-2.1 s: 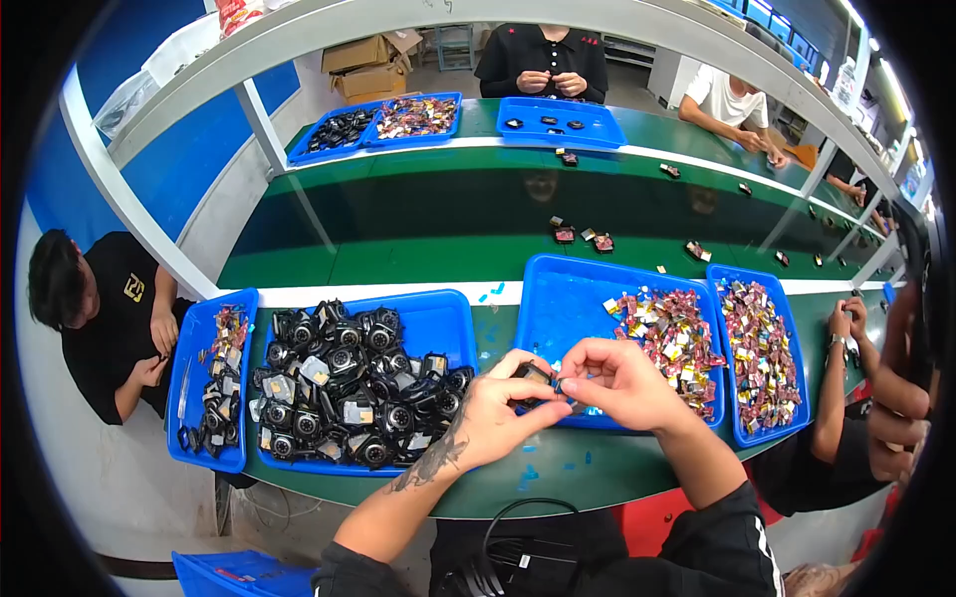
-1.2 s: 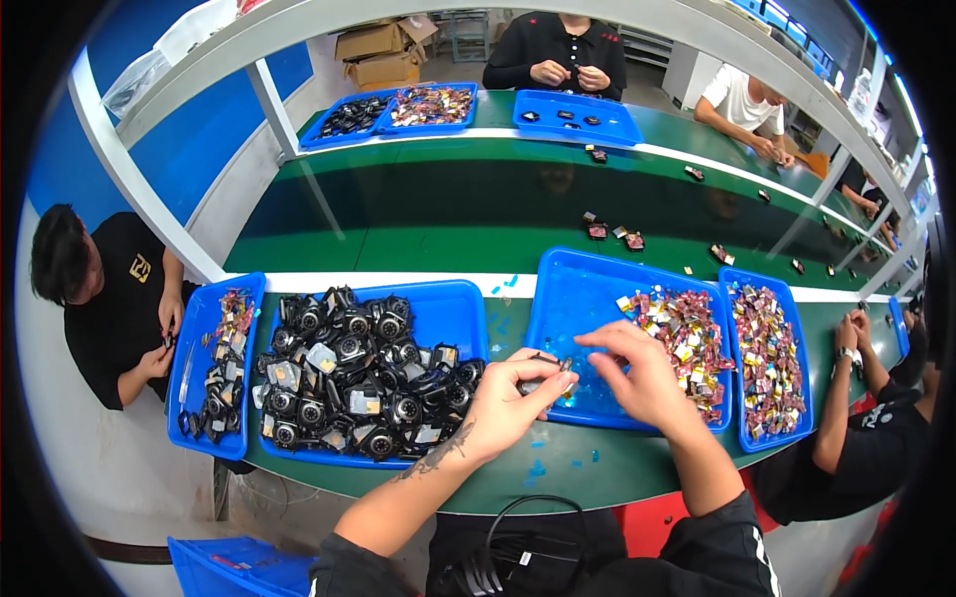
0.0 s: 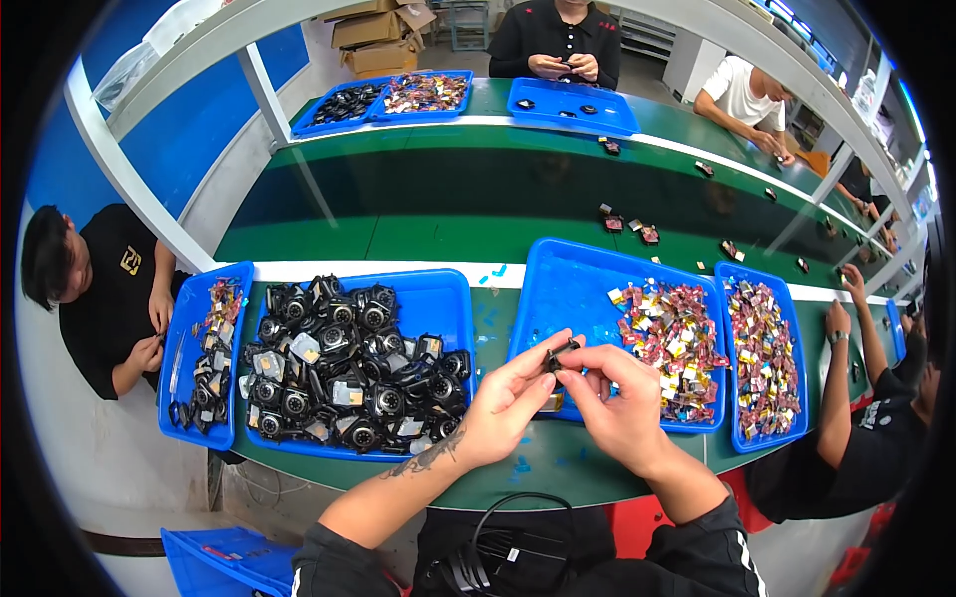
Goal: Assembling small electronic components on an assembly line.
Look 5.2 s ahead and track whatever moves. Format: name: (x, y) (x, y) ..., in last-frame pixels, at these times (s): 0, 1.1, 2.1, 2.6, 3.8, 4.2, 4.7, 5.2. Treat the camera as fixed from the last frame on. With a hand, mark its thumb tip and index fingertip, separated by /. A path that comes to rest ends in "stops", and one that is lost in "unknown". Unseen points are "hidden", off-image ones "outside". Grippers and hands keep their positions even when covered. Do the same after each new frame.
black plastic camera housing: (559, 355) (557, 345) (547, 368) (544, 353) (279, 400) (517, 225) (573, 238) (573, 238)
red circuit board with battery: (553, 394) (566, 367) (566, 383) (555, 367) (367, 403) (509, 226) (524, 219) (524, 219)
black plastic camera housing: hidden hidden hidden hidden hidden (418, 351) (430, 312) (522, 331)
left hand: (553, 379)/(567, 332) (533, 366)/(543, 317) (552, 398)/(563, 381) (544, 385)/(559, 350) (542, 367)/(531, 307) (422, 355)/(416, 345) (438, 314)/(442, 291) (530, 337)/(526, 315)
right hand: (567, 374)/(568, 362) (559, 388)/(575, 363) (584, 381)/(591, 373) (567, 376)/(588, 360) (566, 352)/(583, 320) (531, 232)/(546, 212) (632, 283)/(632, 272) (640, 297)/(644, 293)

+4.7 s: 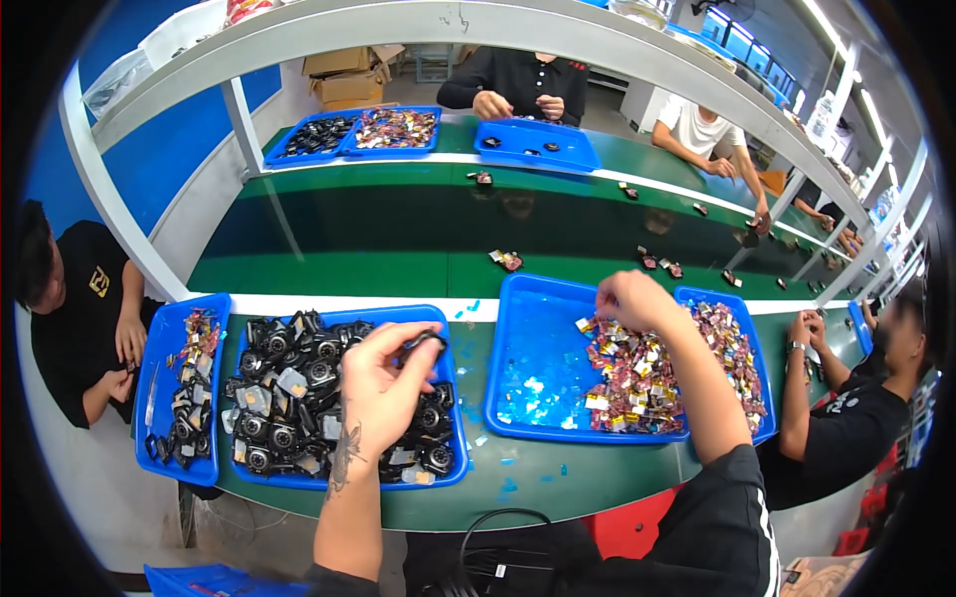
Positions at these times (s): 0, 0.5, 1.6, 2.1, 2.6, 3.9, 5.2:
black plastic camera housing: (424, 345) (510, 362) (517, 369) (505, 372) (507, 369) (509, 372) (550, 378)
red circuit board with battery: (590, 325) (597, 328) (566, 501) (566, 501) (563, 512) (539, 406) (550, 398)
left hand: (432, 347)/(435, 325) (514, 366)/(510, 346) (534, 397)/(531, 386) (527, 393)/(527, 385) (530, 388)/(529, 378) (504, 380)/(504, 352) (532, 399)/(540, 365)
right hand: (602, 313)/(602, 303) (611, 326)/(614, 322) (547, 381)/(552, 377) (556, 409)/(561, 403) (564, 516)/(565, 499) (544, 395)/(529, 381) (544, 393)/(551, 386)

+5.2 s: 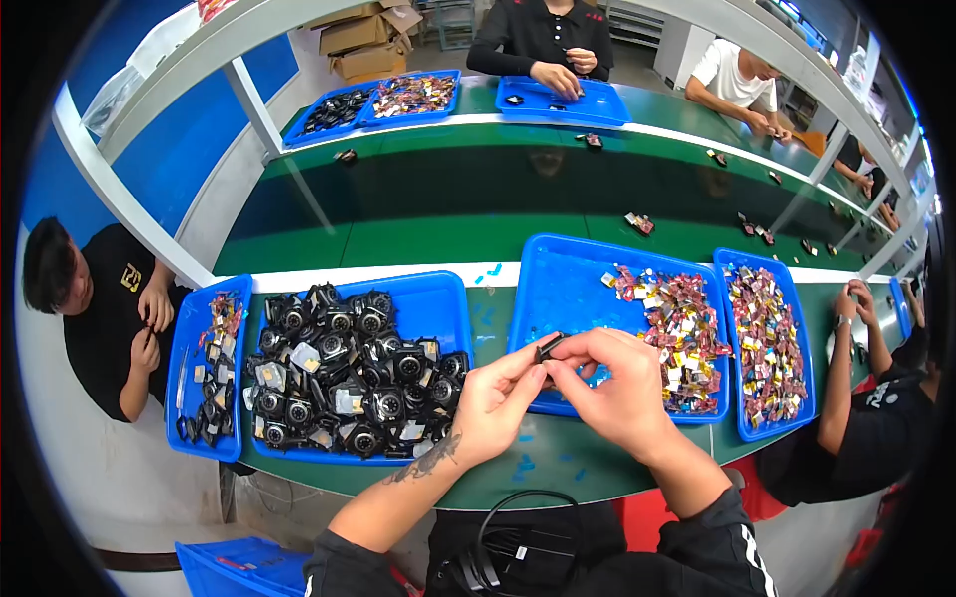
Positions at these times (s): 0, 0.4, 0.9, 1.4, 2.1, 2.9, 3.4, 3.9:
black plastic camera housing: (550, 351) (569, 359) (532, 332) (536, 360) (540, 355) (482, 237) (488, 230) (488, 230)
red circuit board with battery: (556, 373) (564, 386) (553, 358) (547, 387) (544, 365) (473, 235) (482, 223) (482, 223)
black plastic camera housing: hidden hidden hidden hidden hidden (413, 343) (489, 338) (520, 358)
left hand: (546, 371)/(556, 333) (543, 371)/(558, 338) (525, 357)/(531, 316) (542, 386)/(550, 366) (548, 375)/(556, 333) (419, 346)/(406, 335) (493, 355)/(489, 308) (524, 349)/(536, 336)
right hand: (557, 365)/(564, 357) (562, 357)/(601, 343) (568, 365)/(570, 348) (572, 376)/(569, 363) (565, 364)/(584, 351) (489, 238)/(497, 212) (502, 314)/(495, 315) (624, 281)/(622, 270)

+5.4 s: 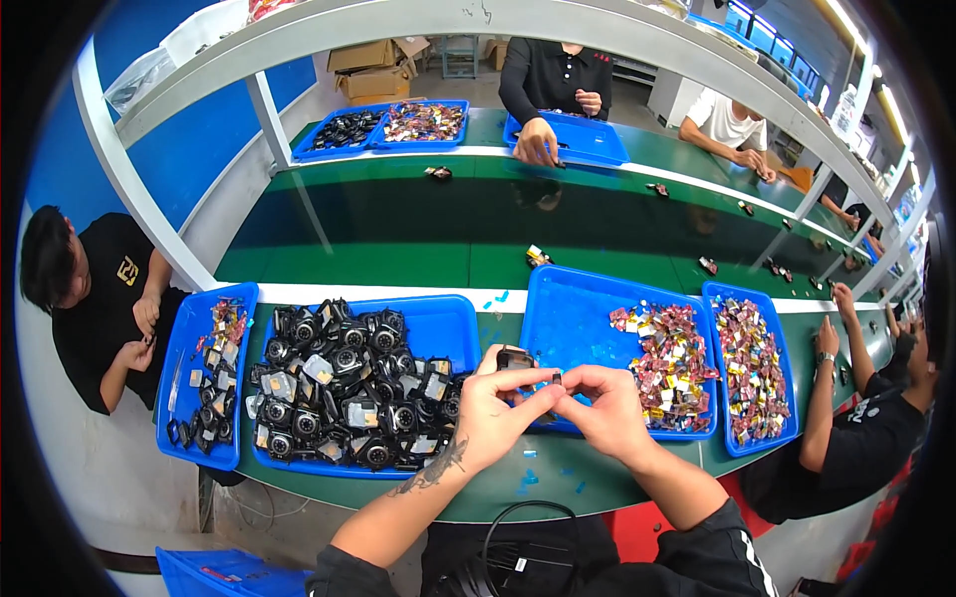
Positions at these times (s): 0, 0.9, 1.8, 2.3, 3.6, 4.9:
black plastic camera housing: (515, 361) (530, 376) (520, 349) (554, 362) (548, 363) (558, 374)
red circuit board with battery: (554, 385) (570, 391) (572, 372) (554, 390) (572, 393) (567, 378)
left hand: (555, 392)/(553, 368) (552, 399)/(549, 389) (522, 364)/(519, 318) (546, 387)/(550, 345) (545, 396)/(561, 370) (554, 397)/(556, 353)
right hand: (548, 398)/(550, 388) (559, 375)/(560, 390) (572, 372)/(565, 356) (559, 380)/(559, 366) (577, 381)/(570, 362) (565, 388)/(576, 360)

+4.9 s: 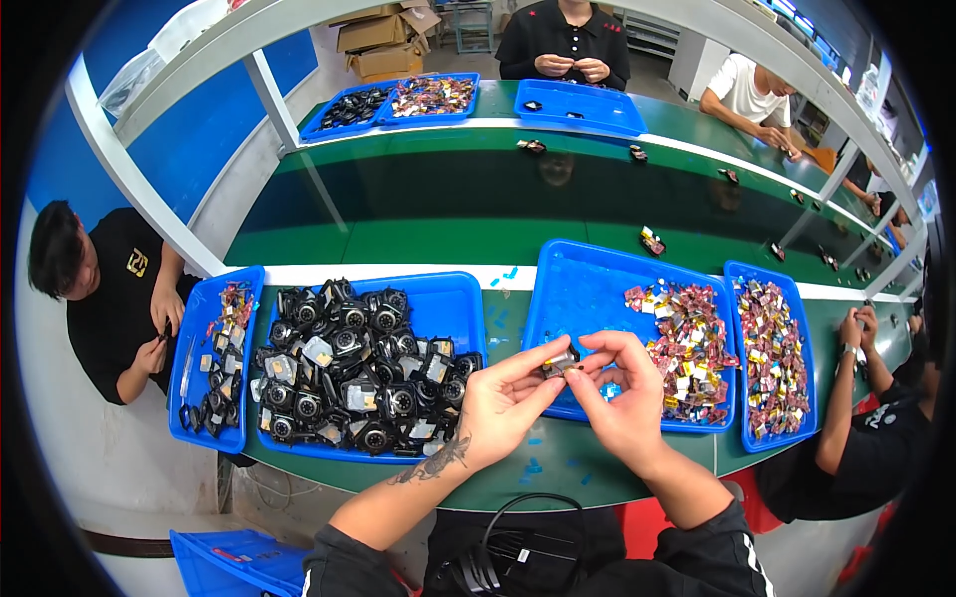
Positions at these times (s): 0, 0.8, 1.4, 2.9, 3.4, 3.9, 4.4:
black plastic camera housing: (559, 361) (536, 227) (587, 235) stops
red circuit board with battery: (568, 366) (528, 218) (581, 229) stops
black plastic camera housing: hidden hidden (457, 321) (544, 359) (539, 352) (531, 358) (568, 360)
red circuit board with battery: hidden hidden hidden (574, 400) (574, 389) (564, 367) (572, 389)
left hand: (559, 384)/(562, 337) (439, 345)/(438, 335) (450, 317)/(447, 301) (571, 398)/(569, 387) (565, 383)/(563, 378) (533, 372)/(547, 345) (557, 384)/(569, 343)
right hand: (571, 374)/(583, 344) (547, 230)/(552, 210) (607, 230)/(608, 227) (577, 384)/(586, 375) (595, 360)/(584, 338) (585, 358)/(577, 351) (577, 376)/(578, 369)

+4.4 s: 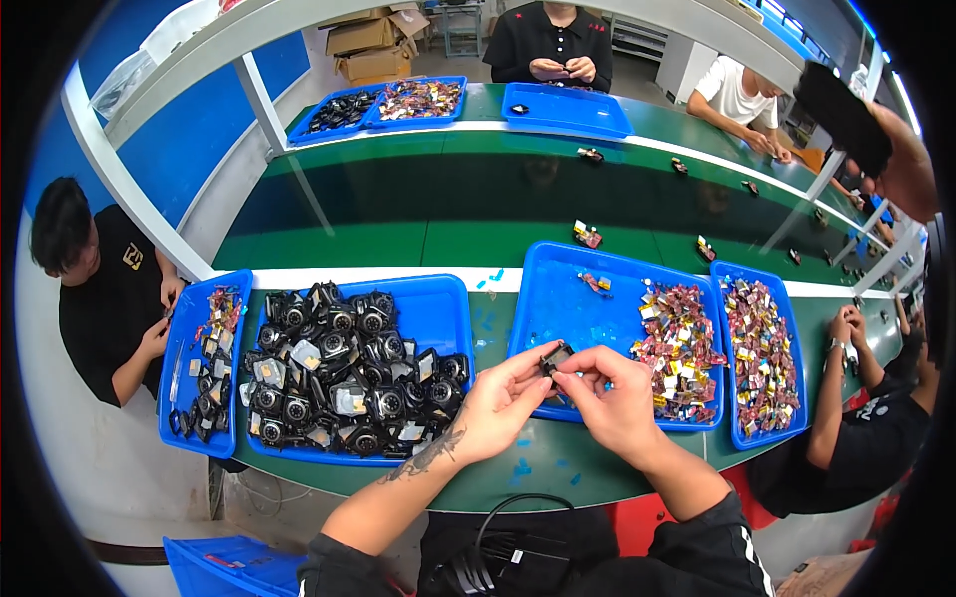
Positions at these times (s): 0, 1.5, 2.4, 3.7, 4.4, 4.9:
black plastic camera housing: (556, 360) (536, 363) (551, 371) (547, 373) (555, 224) (543, 223)
red circuit board with battery: (560, 388) (552, 390) (565, 392) (555, 390) (543, 222) (535, 218)
black plastic camera housing: hidden hidden hidden hidden (427, 359) (482, 344)
left hand: (546, 384)/(556, 343) (542, 388)/(575, 364) (551, 398)/(558, 387) (549, 391)/(549, 345) (422, 359)/(424, 345) (480, 329)/(478, 325)
right hand: (565, 376)/(566, 369) (573, 384)/(572, 377) (571, 389)/(573, 368) (558, 389)/(570, 341) (559, 227)/(573, 212) (620, 300)/(620, 289)

